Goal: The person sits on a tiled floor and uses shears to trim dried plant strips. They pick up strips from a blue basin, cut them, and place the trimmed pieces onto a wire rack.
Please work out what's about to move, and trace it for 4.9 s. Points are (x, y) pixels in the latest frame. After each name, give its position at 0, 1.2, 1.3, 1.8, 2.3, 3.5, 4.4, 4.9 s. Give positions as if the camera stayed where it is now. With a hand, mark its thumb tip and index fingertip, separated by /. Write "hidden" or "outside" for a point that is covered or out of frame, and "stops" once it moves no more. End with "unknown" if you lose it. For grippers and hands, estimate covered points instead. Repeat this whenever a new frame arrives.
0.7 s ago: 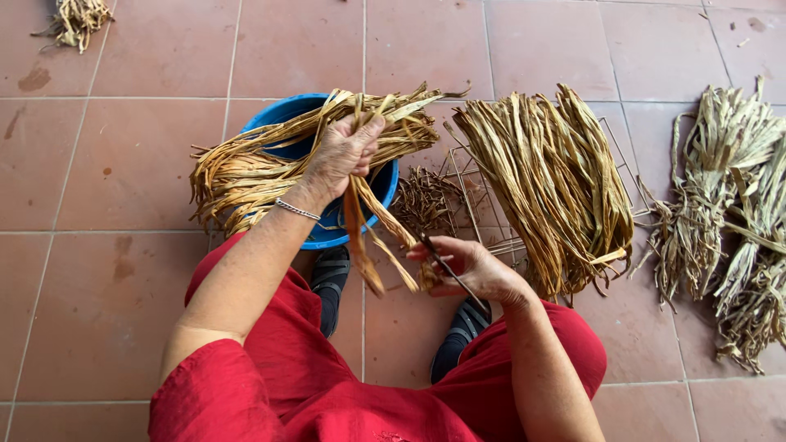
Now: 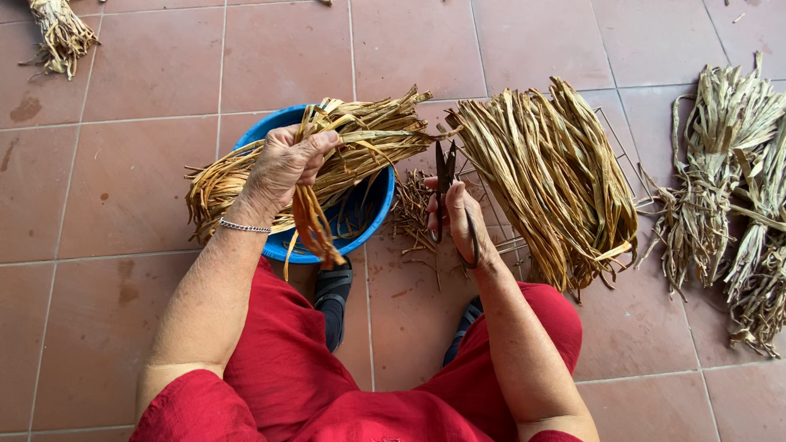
dark metal shears: (446, 194) (397, 213) (398, 212) (404, 212) (390, 200) (394, 210) (384, 207) (381, 202)
small bunch of dried plant strips: (307, 172) (301, 171) (302, 173) (300, 171) (311, 176) (307, 173) (322, 181) (341, 190)
left hand: (330, 135)/(330, 147) (317, 129)/(316, 143) (322, 132)/(321, 146) (319, 127)/(318, 142) (327, 133)/(328, 145) (318, 128)/(328, 140) (337, 133)/(328, 161) (358, 144)/(357, 170)
right hand: (461, 185)/(428, 184) (420, 191)/(377, 216) (423, 185)/(378, 214) (421, 187)/(386, 214) (416, 177)/(372, 203) (410, 188)/(379, 218) (399, 187)/(362, 206) (395, 178)/(363, 210)

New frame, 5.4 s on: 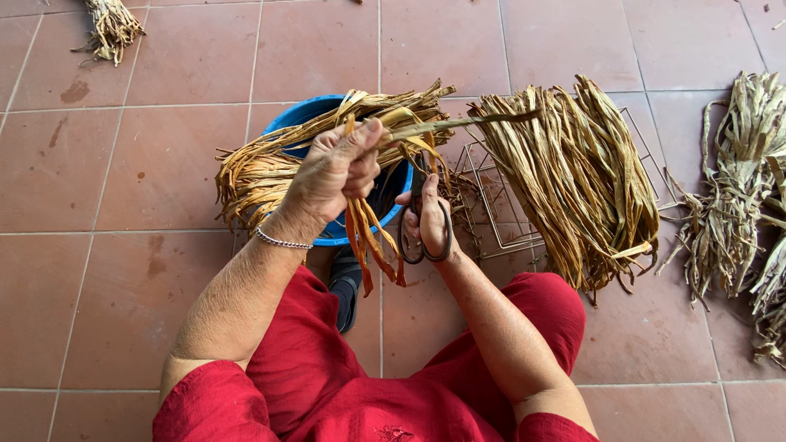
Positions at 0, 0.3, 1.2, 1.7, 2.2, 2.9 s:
dark metal shears: (419, 199) (440, 199) (449, 197) (484, 195) (445, 254) (473, 277)
small bunch of dried plant strips: (356, 174) (347, 170) (344, 216) (338, 195) (330, 163) (444, 152)
left hand: (370, 122)/(382, 147) (355, 116)/(373, 156) (360, 218)/(346, 234) (350, 176)/(339, 194) (354, 123)/(346, 122) (490, 143)/(489, 146)
right hand: (439, 176)/(401, 203) (457, 180)/(423, 194) (472, 187)/(426, 187) (522, 173)/(467, 190) (430, 264)/(456, 258) (456, 293)/(479, 282)

